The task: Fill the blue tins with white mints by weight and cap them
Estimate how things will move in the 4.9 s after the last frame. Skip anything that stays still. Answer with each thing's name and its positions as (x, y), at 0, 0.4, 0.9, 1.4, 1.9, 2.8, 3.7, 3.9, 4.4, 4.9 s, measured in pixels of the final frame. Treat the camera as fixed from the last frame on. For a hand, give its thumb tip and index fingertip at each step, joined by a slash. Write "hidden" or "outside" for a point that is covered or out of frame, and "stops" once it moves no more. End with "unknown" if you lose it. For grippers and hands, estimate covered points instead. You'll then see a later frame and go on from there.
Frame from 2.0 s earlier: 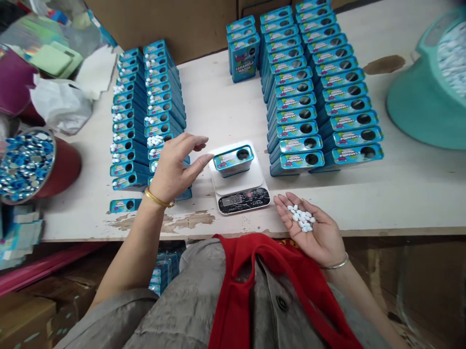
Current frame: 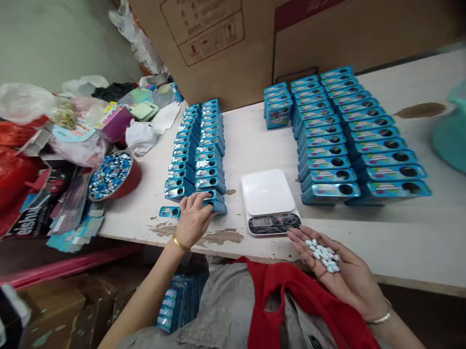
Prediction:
blue mint tin: (216, 207) (270, 183) (265, 181) (265, 181) (265, 181) (265, 181) (279, 109) (281, 112) stops
blue mint tin: (214, 196) (214, 196) (214, 196) (214, 196) (214, 196) (214, 196) (214, 196) (214, 196) (214, 198) (273, 180)
handful of white mints: (323, 255) (331, 267) (334, 258) (328, 243) (311, 222) (300, 215) (330, 218) (325, 221) (315, 243) (329, 247)
left hand: (215, 213)/(211, 214) (276, 189)/(269, 185) (245, 182)/(245, 174) (239, 192)/(239, 182) (259, 200)/(256, 176) (286, 196)/(286, 198) (280, 111)/(281, 99) (269, 121)/(270, 108) (212, 202)/(210, 202) (279, 182)/(272, 178)
right hand: (317, 244)/(303, 227) (324, 251)/(311, 237) (328, 243)/(317, 230) (323, 229)/(311, 216) (308, 206)/(296, 199) (301, 196)/(283, 186) (324, 201)/(308, 196) (323, 204)/(307, 199) (309, 222)/(290, 215) (324, 225)/(306, 216)

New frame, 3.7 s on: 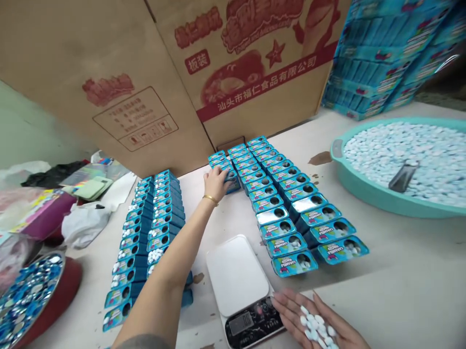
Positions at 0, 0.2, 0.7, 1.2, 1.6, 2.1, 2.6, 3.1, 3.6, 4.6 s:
blue mint tin: (186, 298) (186, 298) (180, 315) (243, 271) (238, 272) (238, 272) (238, 272) (238, 268) (235, 184) (236, 198)
blue mint tin: (173, 285) (173, 285) (173, 285) (173, 285) (173, 285) (173, 285) (173, 285) (173, 285) (187, 284) (224, 282)
handful of white mints: (317, 329) (314, 335) outside outside outside outside outside outside (316, 332) outside
left hand: (231, 182)/(229, 172) (222, 201)/(219, 188) (175, 333)/(173, 332) (247, 282)/(239, 275) outside outside (248, 335)/(243, 308) (249, 285)/(239, 256) (236, 188)/(234, 178) (226, 298)/(220, 293)
right hand: (302, 298)/(284, 289) (303, 301)/(284, 296) (299, 339)/(275, 331) (316, 341)/(292, 328) (311, 323)/(290, 315) (309, 335)/(288, 318) (301, 329)/(283, 317) (296, 320)/(278, 312) (297, 304)/(283, 296) (308, 348)/(285, 334)

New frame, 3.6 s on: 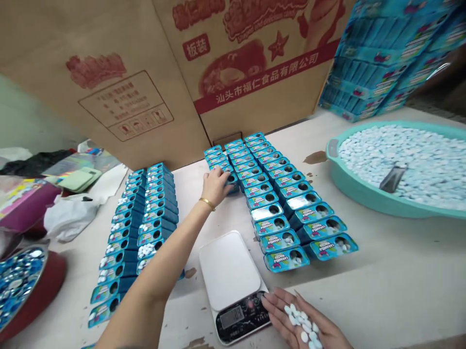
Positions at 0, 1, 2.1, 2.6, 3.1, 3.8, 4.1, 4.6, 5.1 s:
blue mint tin: (179, 277) (217, 276) (228, 270) (228, 270) (228, 270) (228, 270) (228, 270) (228, 270) (225, 254)
handful of white mints: (304, 326) outside outside outside (292, 347) (293, 346) outside outside outside
left hand: (231, 184)/(230, 174) (218, 294)/(212, 289) outside outside (213, 287)/(212, 282) (237, 318)/(236, 314) (216, 307)/(217, 295) (213, 297)/(214, 279) (229, 260)/(225, 239)
right hand: (287, 299)/(274, 291) (296, 340)/(275, 328) (299, 337)/(275, 315) (287, 322)/(274, 311) (281, 316)/(267, 309) (284, 317)/(269, 312) (291, 325)/(276, 317) (293, 326)/(279, 311) (286, 320)/(272, 311)

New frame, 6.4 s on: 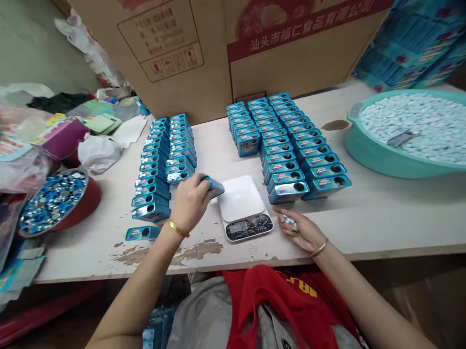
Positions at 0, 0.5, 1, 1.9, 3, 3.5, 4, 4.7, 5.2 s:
blue mint tin: (212, 187) (234, 194) (234, 194) (234, 194) (221, 204) (225, 205) (221, 204) stops
handful of white mints: (289, 222) (285, 222) (266, 243) (253, 239) (248, 216) (252, 217) (266, 241) (276, 254) (261, 230)
white digital scale: (244, 208) (244, 208) (230, 219) (226, 226) stops
left hand: (214, 191)/(210, 191) (244, 174)/(239, 165) (217, 179)/(218, 187) (219, 220)/(206, 193) (217, 214)/(228, 205) (222, 211)/(219, 197) (224, 220)/(211, 200) (270, 256)/(271, 256) (251, 232)/(254, 231)
right hand: (280, 211)/(276, 210) (276, 212)/(270, 211) (258, 230)/(254, 227) (250, 227)/(242, 222) (245, 201)/(244, 196) (251, 205)/(250, 199) (268, 228)/(260, 221) (270, 240)/(266, 234) (259, 218)/(253, 211)

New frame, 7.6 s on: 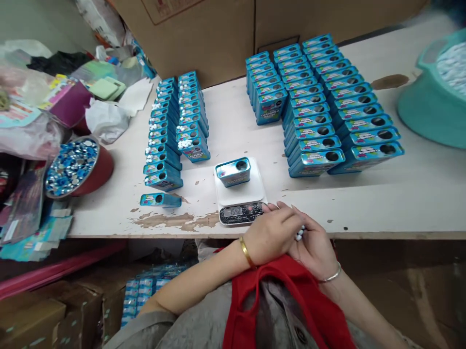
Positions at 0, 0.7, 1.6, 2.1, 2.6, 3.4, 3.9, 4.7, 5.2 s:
blue mint tin: (233, 172) (233, 172) (233, 165) (271, 105) (272, 113) stops
blue mint tin: (193, 148) (193, 148) (193, 148) (193, 148) (192, 145) (235, 171) stops
handful of white mints: (300, 233) (285, 217) (298, 205) (318, 206) (290, 213) (301, 225) (293, 222) (240, 205) (235, 197)
left hand: (298, 228)/(300, 229) (279, 219)/(278, 217) (239, 169)/(236, 150) (269, 106)/(269, 91) (197, 153)/(194, 148) (240, 167)/(234, 157) (195, 178)/(194, 168) (225, 179)/(225, 171) (227, 182)/(227, 182)
right hand: (287, 211)/(278, 202) (280, 203)/(274, 193) (297, 194)/(294, 184) (320, 193)/(314, 184) (288, 203)/(283, 192) (299, 212)/(292, 202) (293, 211)/(284, 200) (237, 193)/(228, 189) (231, 185)/(226, 181)

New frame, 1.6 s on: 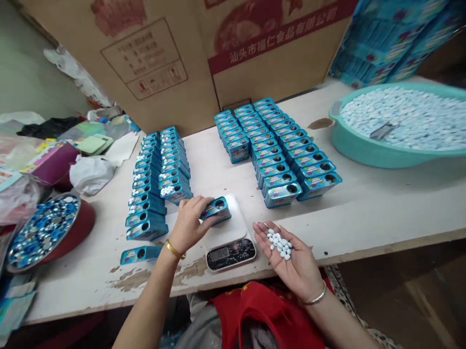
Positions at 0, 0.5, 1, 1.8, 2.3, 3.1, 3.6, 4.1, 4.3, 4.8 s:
blue mint tin: (216, 210) (241, 153) (243, 159) stops
blue mint tin: (175, 192) (175, 192) (178, 193) (219, 216) stops
handful of white mints: (280, 243) (297, 241) (275, 252) (287, 263) (280, 261) (227, 251) (221, 242) (267, 248) (276, 253) (262, 253)
left hand: (221, 214)/(216, 197) (240, 154)/(238, 144) (184, 200)/(180, 195) (218, 216)/(213, 207) (181, 229)/(180, 220) (209, 226)/(209, 218) (210, 231)/(211, 230) (186, 229)/(187, 224) (188, 231)/(189, 225) (203, 221)/(205, 213)
right hand: (277, 231)/(271, 222) (296, 227)/(289, 219) (271, 241)/(264, 231) (283, 249)/(274, 240) (278, 248)/(268, 238) (223, 238)/(213, 236) (217, 230)/(210, 228) (264, 237)/(255, 229) (273, 243)/(265, 233) (259, 242)/(250, 234)

